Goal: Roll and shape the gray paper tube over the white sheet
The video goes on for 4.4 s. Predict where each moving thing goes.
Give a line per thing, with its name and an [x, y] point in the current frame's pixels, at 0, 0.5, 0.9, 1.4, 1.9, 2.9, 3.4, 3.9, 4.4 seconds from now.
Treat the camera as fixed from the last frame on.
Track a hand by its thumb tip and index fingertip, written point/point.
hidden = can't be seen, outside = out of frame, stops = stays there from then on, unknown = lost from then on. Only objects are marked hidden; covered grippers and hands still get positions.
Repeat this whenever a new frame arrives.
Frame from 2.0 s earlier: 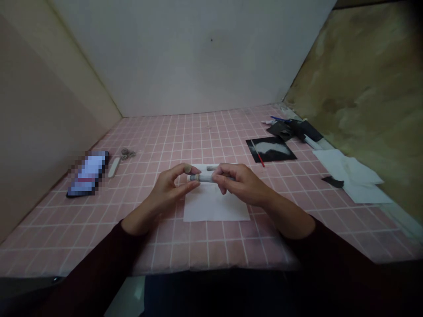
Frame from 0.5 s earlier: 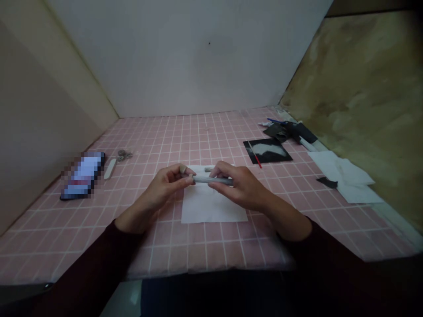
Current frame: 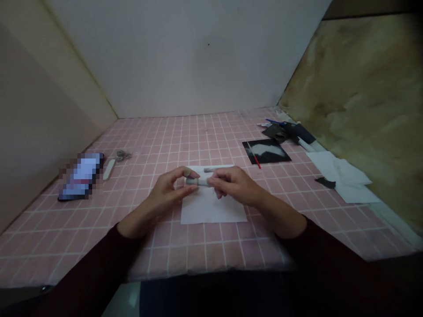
gray paper tube: [208, 182] [205, 184] [214, 172] [210, 176] [214, 182] [210, 191] [210, 191] [210, 186] [205, 183]
left hand: [198, 187]/[197, 179] [199, 187]/[199, 182] [195, 178]/[194, 176] [189, 173]/[188, 169] [194, 177]/[195, 176] [197, 184]/[197, 181] stops
right hand: [208, 181]/[216, 192] [207, 182]/[213, 190] [212, 177]/[214, 176] [210, 182]/[202, 175] [213, 186]/[208, 184] [216, 199]/[197, 184] [214, 200]/[198, 185] [208, 190]/[209, 189] [205, 187]/[209, 183]

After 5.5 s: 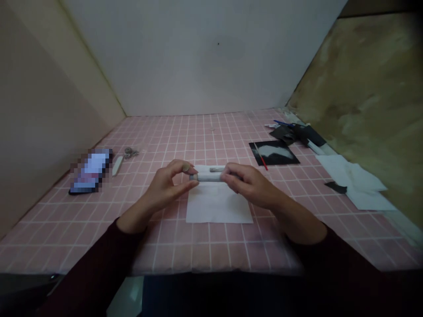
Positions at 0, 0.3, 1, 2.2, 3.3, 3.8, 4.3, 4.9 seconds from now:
gray paper tube: [213, 177] [218, 177] [214, 178] [221, 174] [210, 186] [210, 182] [214, 182] [209, 186]
right hand: [216, 180]/[222, 188] [216, 185]/[218, 183] [219, 177]/[224, 185] [221, 175]/[223, 176] [216, 178]/[224, 187] [218, 177]/[224, 183] [218, 184]/[217, 182] [218, 177]/[224, 187]

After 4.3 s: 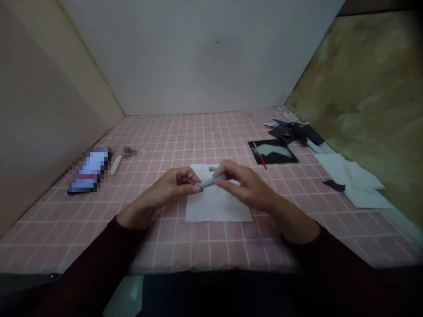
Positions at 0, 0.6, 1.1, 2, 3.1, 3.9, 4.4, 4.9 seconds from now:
gray paper tube: [213, 180] [209, 185] [206, 180] [208, 179] [220, 162] [217, 166] [207, 174] [210, 181]
left hand: [202, 189]/[198, 183] [204, 188]/[202, 183] [202, 185]/[200, 181] [204, 185]/[202, 179] [188, 174]/[186, 171] [185, 180]/[186, 174] [202, 182]/[200, 176] [207, 186]/[203, 180]
right hand: [217, 182]/[216, 181] [217, 175]/[223, 185] [218, 176]/[220, 180] [220, 170]/[224, 177] [237, 154]/[241, 163] [230, 157]/[234, 164] [221, 166]/[223, 168] [213, 181]/[217, 188]

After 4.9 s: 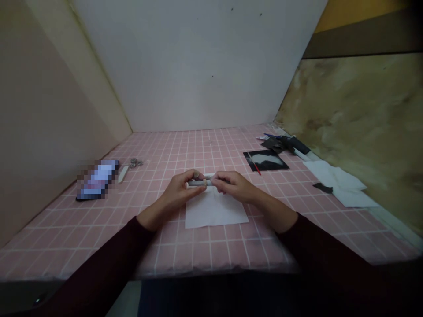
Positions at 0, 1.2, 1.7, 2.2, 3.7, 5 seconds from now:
gray paper tube: [209, 182] [221, 180] [216, 190] [219, 178] [215, 189] [214, 187]
right hand: [212, 182]/[216, 189] [215, 187]/[216, 186] [215, 190]/[214, 188] [216, 178]/[224, 185] [215, 188]/[214, 187] [215, 187]/[216, 185]

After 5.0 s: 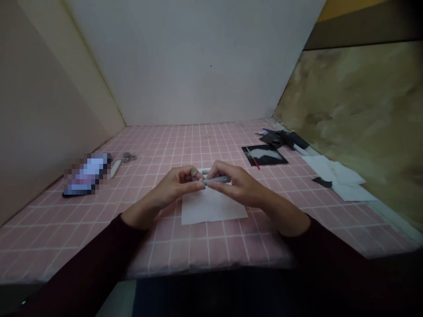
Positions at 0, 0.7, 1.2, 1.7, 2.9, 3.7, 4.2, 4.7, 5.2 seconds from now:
gray paper tube: [213, 180] [218, 170] [214, 179] [219, 171] [218, 169] [210, 177] [220, 167] [206, 179] [221, 169]
left hand: [206, 183]/[201, 180] [201, 179]/[198, 180] [207, 184]/[201, 179] [205, 181]/[201, 175] [201, 175]/[199, 184] [207, 184]/[203, 176] [204, 177]/[200, 175] [202, 175]/[202, 182] [207, 182]/[202, 176]
right hand: [214, 181]/[215, 179] [218, 172]/[219, 171] [215, 176]/[218, 179] [220, 162]/[229, 179] [219, 172]/[219, 171] [216, 166]/[226, 181] [219, 168]/[219, 168] [217, 176]/[215, 175] [221, 161]/[233, 180]

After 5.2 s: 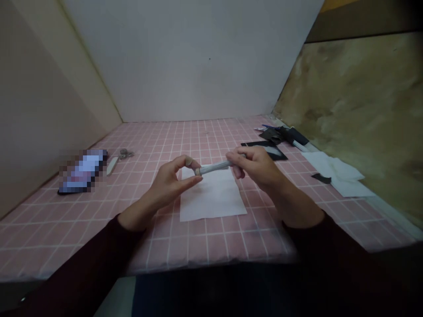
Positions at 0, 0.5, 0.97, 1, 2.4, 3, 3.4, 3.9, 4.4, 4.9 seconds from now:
gray paper tube: [218, 166] [204, 176] [218, 163] [218, 163] [212, 168] [216, 166] [210, 168] [207, 175] [205, 173] [212, 162]
left hand: [204, 179]/[199, 172] [204, 180]/[199, 173] [199, 175]/[195, 176] [198, 175]/[194, 176] [201, 174]/[198, 173] [202, 178]/[197, 173] [203, 178]/[202, 168] [201, 181]/[198, 176] [198, 179]/[196, 173] [204, 165]/[199, 162]
right hand: [218, 157]/[230, 177] [212, 166]/[221, 179] [218, 164]/[217, 166] [219, 162]/[218, 165] [217, 167]/[216, 168] [217, 165]/[216, 168] [218, 162]/[219, 170] [209, 175]/[214, 183] [207, 166]/[210, 183] [215, 162]/[215, 167]

